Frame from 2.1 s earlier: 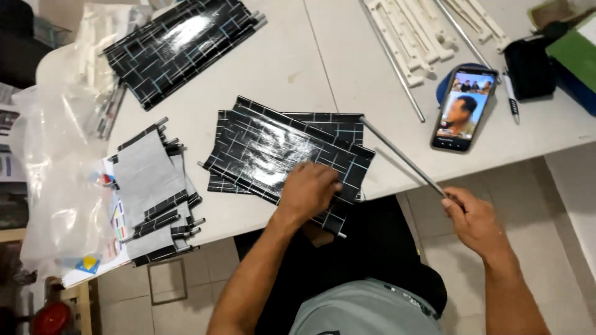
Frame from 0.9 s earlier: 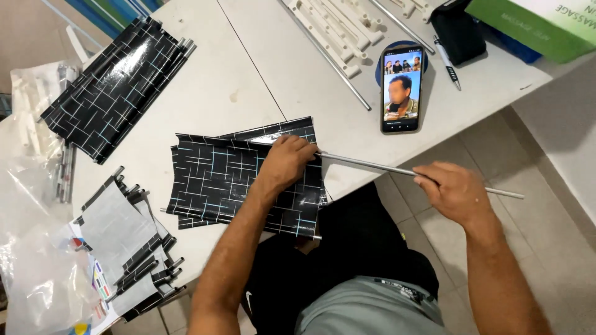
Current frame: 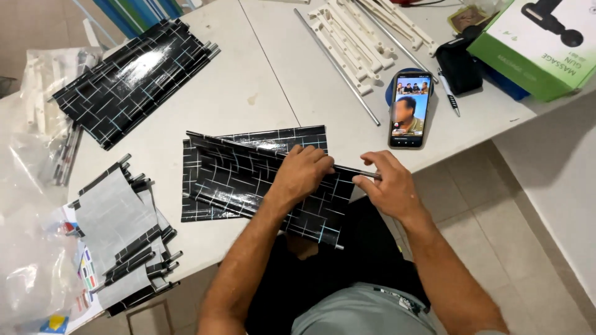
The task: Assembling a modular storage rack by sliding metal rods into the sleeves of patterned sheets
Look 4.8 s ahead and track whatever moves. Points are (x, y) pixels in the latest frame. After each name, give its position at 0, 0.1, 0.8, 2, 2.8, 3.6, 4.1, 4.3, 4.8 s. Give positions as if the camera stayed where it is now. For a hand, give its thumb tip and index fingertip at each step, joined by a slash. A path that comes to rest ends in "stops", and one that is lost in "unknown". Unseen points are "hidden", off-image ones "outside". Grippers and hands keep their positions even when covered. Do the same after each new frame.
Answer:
black patterned sheet: (268, 188) (268, 193) (247, 166) (161, 101) stops
metal rod: (359, 172) (349, 173) (228, 131) hidden hidden hidden hidden hidden hidden
metal rod: (337, 67) (337, 67) (337, 67) (337, 67) (334, 73) (329, 114) (333, 143) (352, 151) (442, 231)
metal rod: (393, 39) (393, 39) (393, 39) (393, 39) (392, 32) (452, 36) (302, 103) (336, 141) (421, 214)
left hand: (336, 170)/(330, 164) (337, 172)/(331, 166) (184, 146)/(194, 134) (379, 133)/(378, 120) (375, 124)/(359, 122) (345, 156)/(346, 168) (351, 240)/(342, 235) (327, 217)/(324, 197) (329, 214)/(325, 201)
right hand: (353, 178)/(361, 159) (344, 180)/(348, 156) (354, 171)/(361, 156) (351, 177)/(352, 174) (423, 62)/(422, 57) (510, 107)/(498, 105) (337, 193)/(337, 200) (384, 192)/(383, 191) (461, 243)/(463, 239)

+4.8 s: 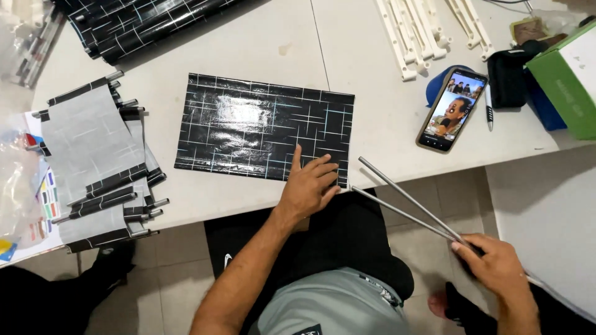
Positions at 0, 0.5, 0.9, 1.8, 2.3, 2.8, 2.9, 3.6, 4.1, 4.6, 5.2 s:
black patterned sheet: (265, 130) (265, 131) (272, 129) (290, 126) (288, 121) (270, 138) (270, 138) (276, 139) (257, 146) (261, 150) (283, 153)
metal rod: (438, 231) (426, 225) (391, 191) (353, 187) hidden hidden hidden hidden hidden hidden hidden
metal rod: (424, 210) (412, 206) (363, 176) (325, 157) (313, 142) (398, 160) (416, 175) (425, 201) (389, 167) (379, 156) (385, 149)
left hand: (339, 190)/(338, 176) (338, 188)/(336, 177) (331, 189)/(338, 181) (329, 186)/(340, 182) (334, 188)/(339, 179) (346, 140)/(352, 132) (352, 140)/(357, 125) (354, 139)/(359, 131) (356, 139)/(356, 138) (340, 140)/(327, 141) (330, 132)/(322, 130)
right hand: (455, 246)/(456, 243) (444, 238)/(447, 236) (403, 201)/(404, 193) (365, 200)/(364, 187) (348, 189)/(348, 177) (437, 200)/(436, 190) (453, 211)/(453, 202) (449, 220)/(447, 211) (423, 182)/(419, 175) (417, 172)/(414, 166) (418, 167)/(419, 161)

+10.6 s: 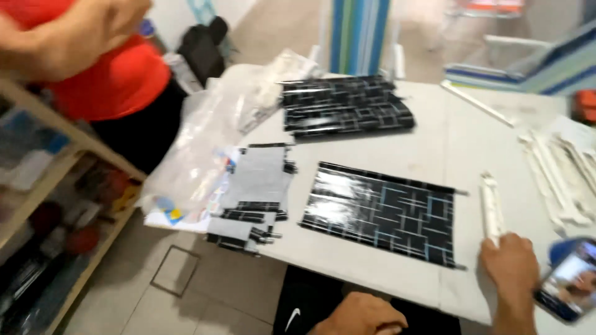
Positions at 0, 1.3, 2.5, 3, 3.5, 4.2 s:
black patterned sheet: (382, 214) (382, 214) (375, 230) (382, 225) stops
white plastic side bracket: (491, 212) (438, 303) (480, 281) (483, 264) (482, 265) (467, 257)
left hand: outside/(406, 334) (404, 294)/(407, 289) (446, 225)/(448, 214) (459, 214)/(455, 209) (453, 213)/(451, 216) (456, 258)/(453, 252)
right hand: (491, 243)/(503, 247) (456, 314)/(471, 306) (491, 253)/(499, 239) (487, 231)/(487, 214) (482, 233)/(485, 215) (470, 239)/(490, 220)

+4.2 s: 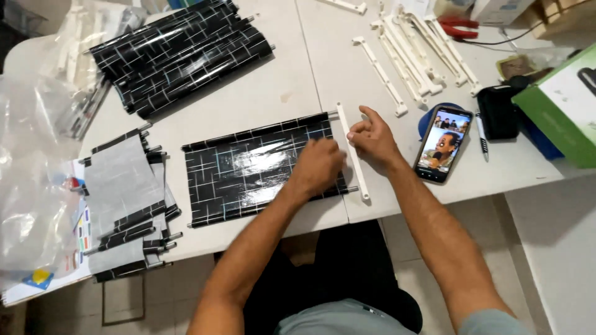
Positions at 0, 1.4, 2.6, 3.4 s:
black patterned sheet: (263, 169) (260, 172) (261, 89) (289, 111)
white plastic side bracket: (353, 154) (353, 151) (316, 170) (291, 172)
left hand: (344, 161)/(340, 156) (358, 196)/(352, 192) (273, 188)/(270, 182) (248, 173)/(249, 171)
right hand: (348, 137)/(360, 109) (358, 175)/(358, 151) (356, 179)/(376, 160) (334, 146)/(333, 138)

